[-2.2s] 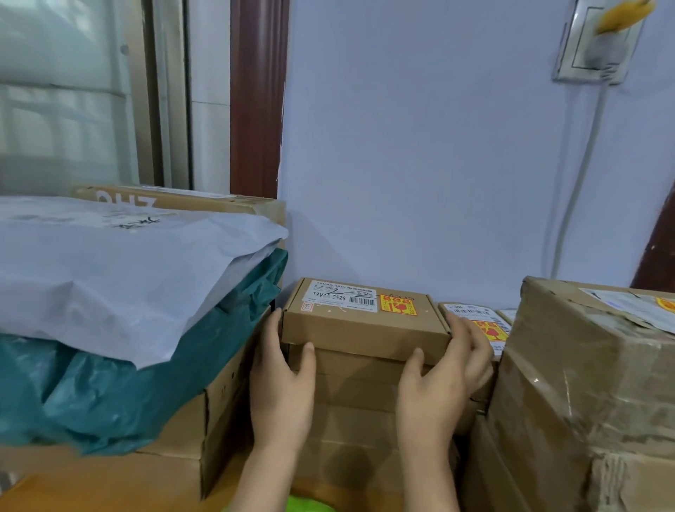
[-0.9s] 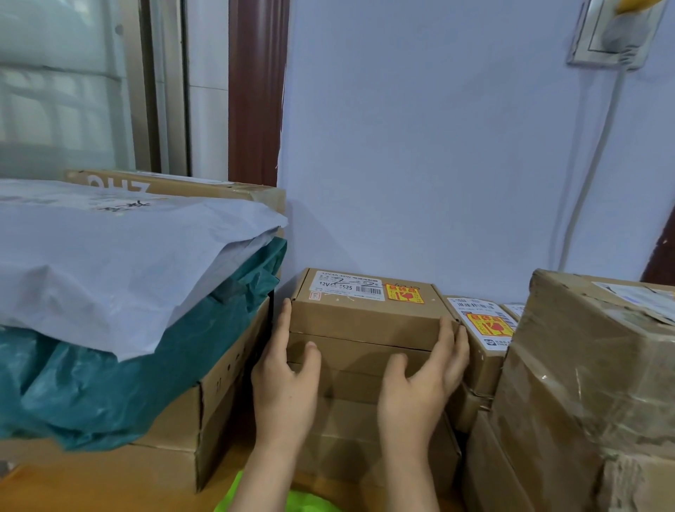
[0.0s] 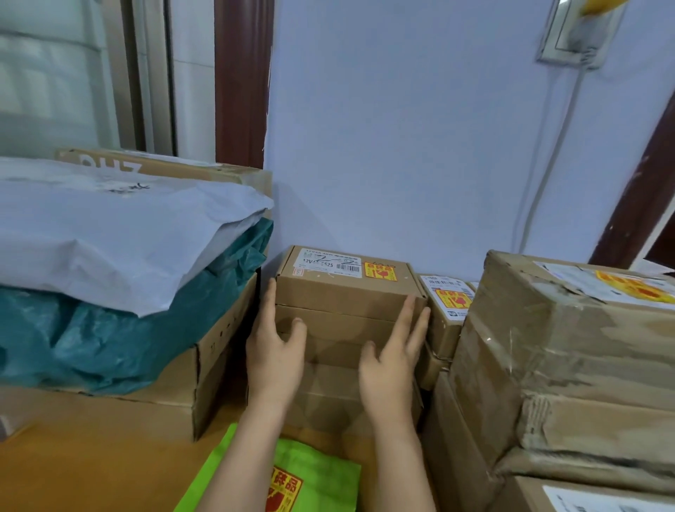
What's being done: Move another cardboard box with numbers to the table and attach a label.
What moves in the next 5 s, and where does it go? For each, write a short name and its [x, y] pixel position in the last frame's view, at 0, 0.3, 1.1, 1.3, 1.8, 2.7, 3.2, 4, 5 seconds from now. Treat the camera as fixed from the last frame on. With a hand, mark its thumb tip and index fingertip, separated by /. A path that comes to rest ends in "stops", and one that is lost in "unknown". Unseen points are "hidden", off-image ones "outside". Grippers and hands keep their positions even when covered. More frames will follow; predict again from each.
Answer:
flat cardboard box with barcode label: [350, 281] [353, 298] stops
flat cardboard box with handwritten numbers: hidden hidden outside outside outside outside outside [495, 334] [396, 224]
left hand: [296, 317]/[271, 273] [305, 324]/[275, 293] outside/[369, 442] outside outside unknown
right hand: [374, 343]/[412, 291] [385, 338]/[409, 301] outside/[485, 430] outside outside unknown

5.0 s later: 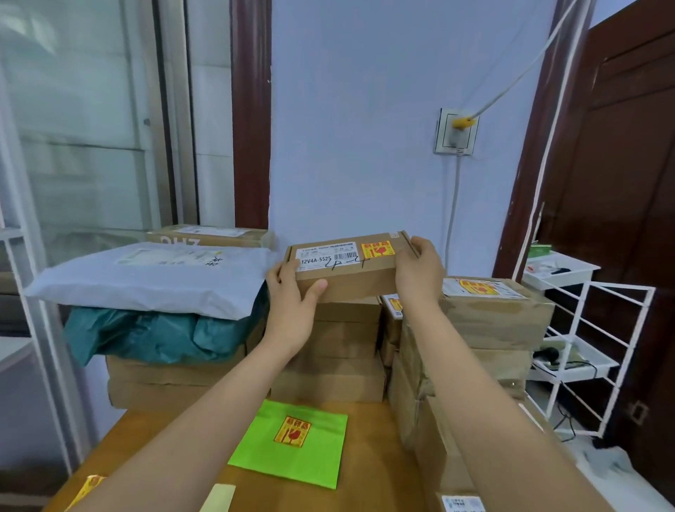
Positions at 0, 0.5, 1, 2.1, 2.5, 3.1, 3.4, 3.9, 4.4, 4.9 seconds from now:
flat cardboard box with handwritten numbers: [349, 266] [332, 270] [327, 284] stops
left hand: [321, 277]/[298, 256] [301, 283]/[297, 271] [306, 290]/[304, 276] [308, 306]/[310, 274] [316, 379]/[315, 350] [311, 396]/[304, 402] [316, 369]/[308, 359] [318, 368]/[311, 355] [316, 371]/[309, 354] [318, 375]/[308, 361]
right hand: [406, 244]/[414, 233] [373, 256]/[382, 240] [358, 283]/[366, 275] [358, 289]/[370, 267] [342, 362]/[346, 355] [331, 375]/[340, 364] [327, 368]/[339, 357] [329, 366]/[340, 359] [323, 369]/[335, 358] [324, 373]/[335, 362]

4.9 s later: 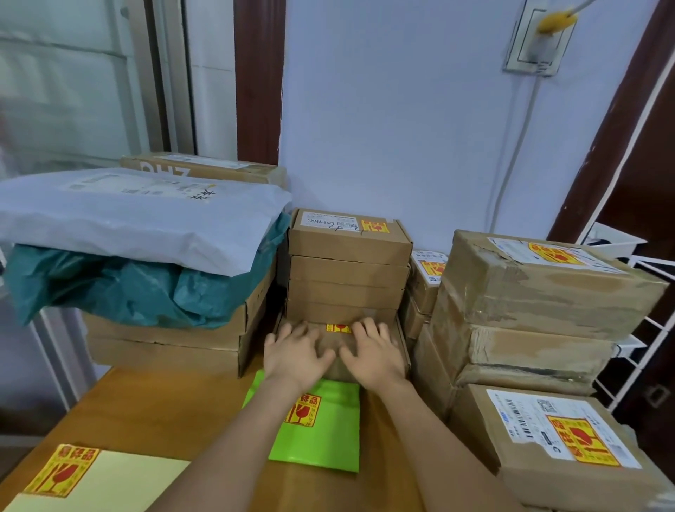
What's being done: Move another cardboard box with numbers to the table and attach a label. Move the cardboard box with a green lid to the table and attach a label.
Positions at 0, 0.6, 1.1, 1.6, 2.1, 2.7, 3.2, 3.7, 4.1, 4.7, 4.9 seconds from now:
tall cardboard box with fragile label: [551, 441] [551, 441] [551, 441] [551, 441] [551, 441] [556, 421] [403, 448] [352, 488] [349, 474] [349, 476] [345, 479]
green envelope with fragile sticker: [306, 422] [306, 422] [306, 422] [306, 422] [306, 422] [306, 422] [306, 422] [306, 422] [306, 422] [276, 391] [306, 374]
wide flat cardboard box: [337, 350] [339, 348] [348, 399] stops
left hand: [332, 344]/[321, 326] [330, 343]/[322, 326] [319, 378]/[310, 366] [428, 467]/[418, 449] [499, 510]/[464, 439] outside/[517, 444] [326, 483]/[330, 460] [264, 498]/outside [246, 432]/[223, 429] [238, 389]/[232, 391] [244, 368]/[230, 384]
right hand: [339, 342]/[351, 329] [342, 341]/[355, 325] [356, 381]/[363, 386] [545, 440]/[528, 425] [648, 488]/[664, 458] outside [508, 445]/[503, 414] [439, 492]/[444, 460] [436, 482]/[444, 430] stops

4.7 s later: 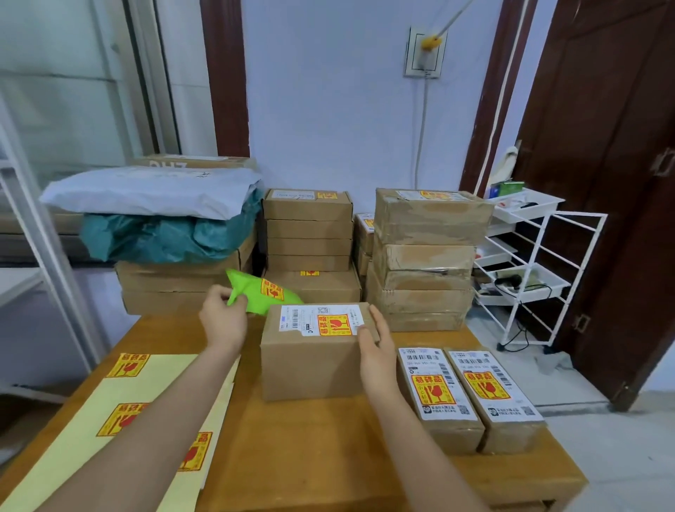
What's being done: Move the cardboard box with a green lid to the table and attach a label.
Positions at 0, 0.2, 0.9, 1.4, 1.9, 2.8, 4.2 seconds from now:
tall cardboard box with fragile label: [317, 348] [316, 350] [320, 359] [320, 357] [318, 317] [308, 257] [302, 259]
green envelope with fragile sticker: [264, 292] [281, 269] [321, 322] [319, 317] [316, 273] [306, 218] [309, 230]
left hand: [240, 296]/[236, 296] [242, 271]/[236, 276] [275, 318]/[266, 321] [269, 351]/[267, 334] [270, 311]/[264, 298] [276, 249]/[267, 247] [351, 364]/[346, 357]
right hand: [362, 326]/[369, 303] [362, 327]/[369, 303] [387, 319]/[372, 314] [374, 357]/[368, 334] [363, 332]/[367, 297] [342, 283]/[352, 254] [388, 333]/[378, 319]

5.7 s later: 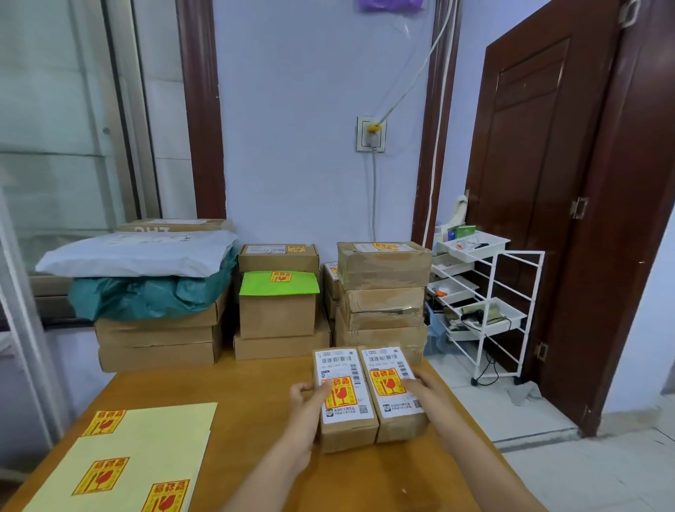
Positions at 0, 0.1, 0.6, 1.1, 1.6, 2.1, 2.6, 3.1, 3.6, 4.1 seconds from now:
pair of small narrow labelled boxes: [368, 395] [356, 388] [322, 340] [300, 290] [294, 249] [291, 219] [286, 229] [286, 244] stops
left hand: [330, 382]/[319, 389] [320, 374]/[307, 383] [282, 325]/[269, 336] [255, 271]/[244, 282] [255, 226]/[251, 237] [258, 207]/[263, 212] [253, 212]/[255, 222] [260, 226]/[250, 231] [257, 232]/[246, 236] [279, 239]/[247, 229]
right hand: [401, 382]/[399, 372] [389, 379]/[387, 366] [352, 344]/[352, 316] [330, 287]/[342, 274] [321, 236]/[329, 232] [319, 210]/[314, 203] [311, 224]/[311, 221] [308, 238]/[318, 234] [310, 243]/[310, 238] [301, 264]/[304, 254]

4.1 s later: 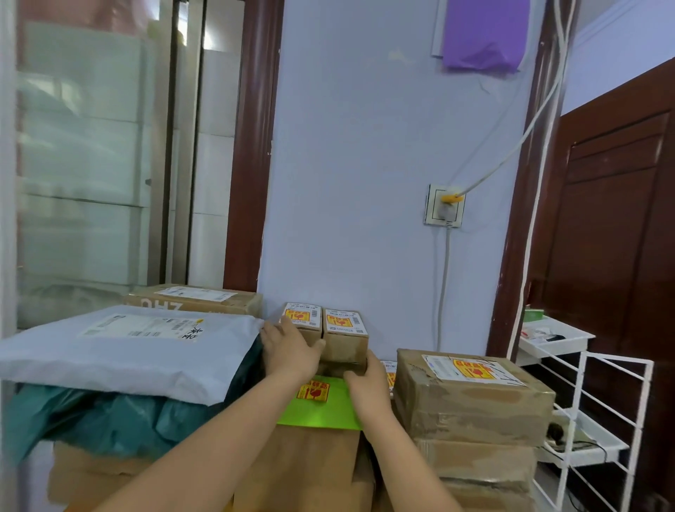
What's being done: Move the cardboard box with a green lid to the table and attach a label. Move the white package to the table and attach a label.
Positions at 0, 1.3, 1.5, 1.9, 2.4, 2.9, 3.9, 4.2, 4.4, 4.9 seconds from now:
white plastic mailer package: [132, 346] [132, 346] [144, 349] [163, 346] [164, 334] [196, 312] outside outside outside outside
left hand: [318, 335]/[278, 314] outside [47, 321]/[4, 307] [95, 320]/[50, 328] [93, 305]/[67, 306] [85, 267]/[84, 278] outside/[244, 484] outside outside outside
right hand: [345, 377]/[348, 355] [221, 370]/[240, 347] [201, 342]/[229, 319] [190, 340]/[219, 329] [183, 325]/[225, 309] [241, 328]/[276, 295] outside outside outside outside

